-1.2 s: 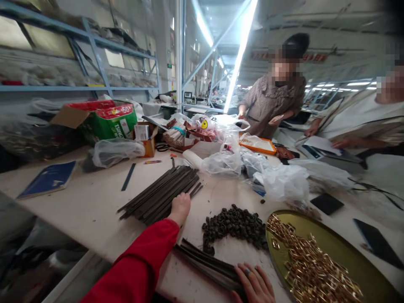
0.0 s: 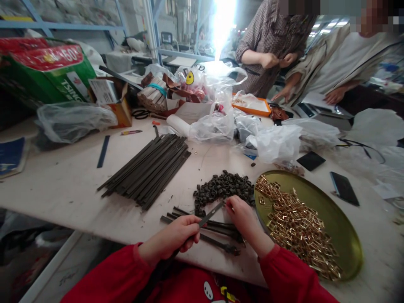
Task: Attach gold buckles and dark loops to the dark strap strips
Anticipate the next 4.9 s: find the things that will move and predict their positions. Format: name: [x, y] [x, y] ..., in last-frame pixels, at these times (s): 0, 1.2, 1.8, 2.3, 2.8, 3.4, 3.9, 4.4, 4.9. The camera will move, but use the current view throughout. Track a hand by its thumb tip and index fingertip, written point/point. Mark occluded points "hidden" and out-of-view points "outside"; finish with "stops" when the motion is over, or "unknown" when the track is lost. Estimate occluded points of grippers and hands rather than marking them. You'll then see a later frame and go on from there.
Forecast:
dark strap strip: [191, 233] [197, 245] [216, 238] [209, 240] [210, 245] [201, 242] stops
small dark loop: [225, 202] [227, 222] [227, 231] hidden hidden hidden hidden hidden hidden
gold buckle: hidden hidden hidden [260, 194] [231, 234] [228, 229] [225, 230] [225, 235] [224, 237]
left hand: [202, 229]/[207, 229] [214, 230]/[213, 244] [229, 232]/[226, 237] [224, 232]/[219, 246] [235, 231]/[225, 244] [216, 228]/[215, 245] [225, 233]/[220, 238] [220, 235]/[218, 238] [222, 235]/[219, 241]
right hand: [228, 204]/[225, 207] [231, 225]/[229, 218] [225, 242]/[225, 224] [263, 198]/[262, 199] [233, 234]/[227, 237] [230, 230]/[227, 222] [230, 233]/[225, 222] [226, 238]/[224, 232] [225, 236]/[225, 232]

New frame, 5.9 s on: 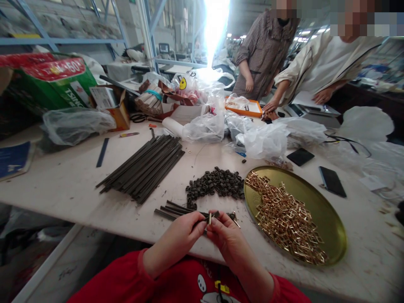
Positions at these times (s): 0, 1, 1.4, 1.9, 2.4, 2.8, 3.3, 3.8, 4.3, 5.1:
dark strap strip: [186, 231] [184, 233] [182, 236] [184, 237] [185, 241] [186, 240] [184, 237] [169, 227] [174, 221] [185, 227]
gold buckle: [210, 218] [204, 225] [203, 230] [204, 228] [203, 224] [209, 231] hidden hidden hidden hidden
small dark loop: hidden hidden hidden hidden hidden hidden hidden [197, 201] [199, 206] [198, 215]
left hand: [205, 223]/[206, 231] [204, 225]/[199, 232] [202, 229]/[199, 233] [201, 231]/[200, 234] [204, 228]/[205, 228] [201, 231]/[203, 224] [203, 232]/[208, 234] [188, 215]/[190, 219] [189, 210]/[193, 213] [194, 218]/[199, 210]
right hand: [213, 218]/[214, 213] [215, 229]/[205, 219] [205, 236]/[205, 235] [207, 230]/[208, 229] [209, 232]/[203, 225] [211, 228]/[209, 224] [203, 223]/[202, 216] [198, 205]/[195, 206] [199, 205]/[199, 209] [199, 217]/[199, 214]

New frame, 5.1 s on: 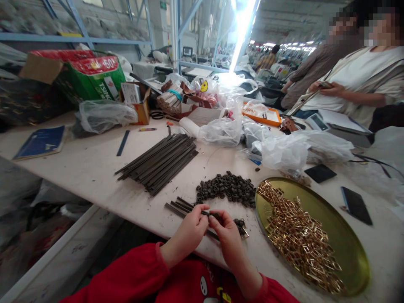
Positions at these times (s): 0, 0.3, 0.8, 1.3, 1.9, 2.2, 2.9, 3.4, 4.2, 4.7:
dark strap strip: [195, 224] [196, 224] [205, 239] [210, 237] [213, 236] [213, 238] [210, 238] [210, 237] [208, 238] [206, 238]
small dark loop: [209, 214] [211, 216] hidden hidden hidden hidden [220, 235] [219, 233] [216, 237] hidden
left hand: [205, 216]/[210, 210] [208, 214]/[211, 210] [217, 245]/[214, 212] [212, 242]/[216, 213] [209, 245]/[220, 215] [213, 251]/[220, 218] [220, 236]/[215, 239] [223, 235]/[217, 241] [220, 237]/[214, 242] [218, 240]/[215, 254]
right hand: [210, 216]/[210, 214] [223, 216]/[211, 214] [217, 223]/[209, 215] [214, 225]/[208, 217] [215, 234]/[217, 236] [217, 236]/[217, 240] [224, 225]/[223, 234] [221, 224]/[221, 234] [219, 231]/[220, 232] [221, 237]/[215, 233]

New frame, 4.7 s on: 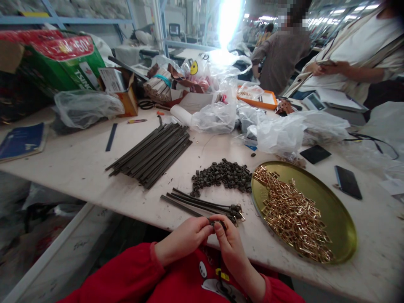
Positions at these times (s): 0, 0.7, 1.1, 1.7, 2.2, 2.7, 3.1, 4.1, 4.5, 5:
dark strap strip: [199, 227] [201, 230] [199, 200] stops
gold buckle: hidden hidden [233, 212] [242, 212] stops
dark strap strip: hidden hidden hidden [165, 156] [185, 190] [192, 213] [188, 212] [190, 234] stops
small dark loop: hidden hidden hidden hidden hidden [224, 183] [218, 183] [222, 203] [222, 202] [219, 208]
left hand: [214, 227]/[211, 240] [209, 232]/[211, 242] [203, 213]/[201, 211] [174, 159]/[172, 159] [182, 189]/[184, 191] [197, 214]/[198, 215] [192, 212]/[193, 213] [199, 228]/[210, 228] [199, 227]/[210, 229] [199, 226]/[207, 230]
right hand: [216, 224]/[211, 220] [209, 238]/[207, 231] [211, 220]/[213, 205] [211, 218]/[208, 205] [231, 205]/[235, 190] [224, 188]/[219, 187] [222, 186]/[219, 189] [226, 201]/[225, 201] [224, 202]/[223, 200] [222, 207]/[221, 204]

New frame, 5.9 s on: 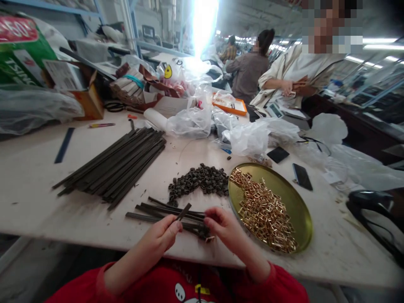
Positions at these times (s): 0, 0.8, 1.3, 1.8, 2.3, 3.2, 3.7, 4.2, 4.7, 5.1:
dark strap strip: [169, 228] [176, 233] [173, 236] [168, 231] [166, 233] [164, 236] [163, 238] [164, 242] [166, 239] [165, 245]
gold buckle: hidden [231, 193] [242, 195] [189, 222] [185, 225] [184, 226] [184, 235] [185, 235] [195, 222] [192, 228]
left hand: [183, 222]/[180, 234] [190, 229]/[186, 242] [186, 232]/[183, 247] [187, 220]/[185, 226] [182, 223]/[182, 229] [182, 230]/[185, 232] [184, 225]/[183, 230] [184, 232]/[185, 236] [179, 234]/[180, 244] [181, 238]/[181, 251]
right hand: [207, 219]/[205, 217] [237, 197]/[232, 194] [243, 192]/[238, 197] [189, 223]/[184, 215] [185, 224]/[184, 218] [192, 222]/[189, 221] [185, 235]/[184, 224] [185, 237]/[185, 225] [195, 224]/[195, 218] [192, 230]/[192, 223]

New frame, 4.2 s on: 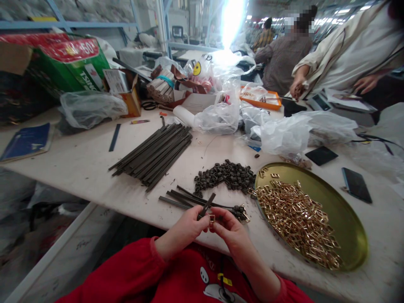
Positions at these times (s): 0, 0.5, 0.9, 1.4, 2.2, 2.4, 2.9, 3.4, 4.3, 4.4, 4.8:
dark strap strip: [193, 223] [195, 221] [194, 225] [193, 229] [192, 234] [193, 236] [195, 234] [193, 236] [195, 237] [195, 236] [198, 234]
gold buckle: [212, 221] [222, 211] [219, 216] [212, 225] [209, 230] [211, 233] [214, 232] [212, 226] [215, 225] stops
left hand: [211, 218]/[212, 222] [207, 219]/[207, 228] [208, 222]/[208, 234] [213, 225]/[212, 232] [207, 233]/[205, 236] [212, 235]/[208, 238] [212, 232]/[211, 236] [211, 228]/[210, 234] [211, 233]/[211, 240] [211, 231]/[212, 239] [214, 234]/[214, 224]
right hand: [212, 223]/[211, 213] [223, 212]/[222, 207] [220, 217]/[219, 212] [215, 217]/[216, 225] [212, 241]/[212, 241] [213, 247]/[213, 245] [216, 233]/[220, 234] [216, 231]/[217, 230] [222, 229]/[219, 224] [221, 229]/[218, 223] [220, 225]/[219, 219]

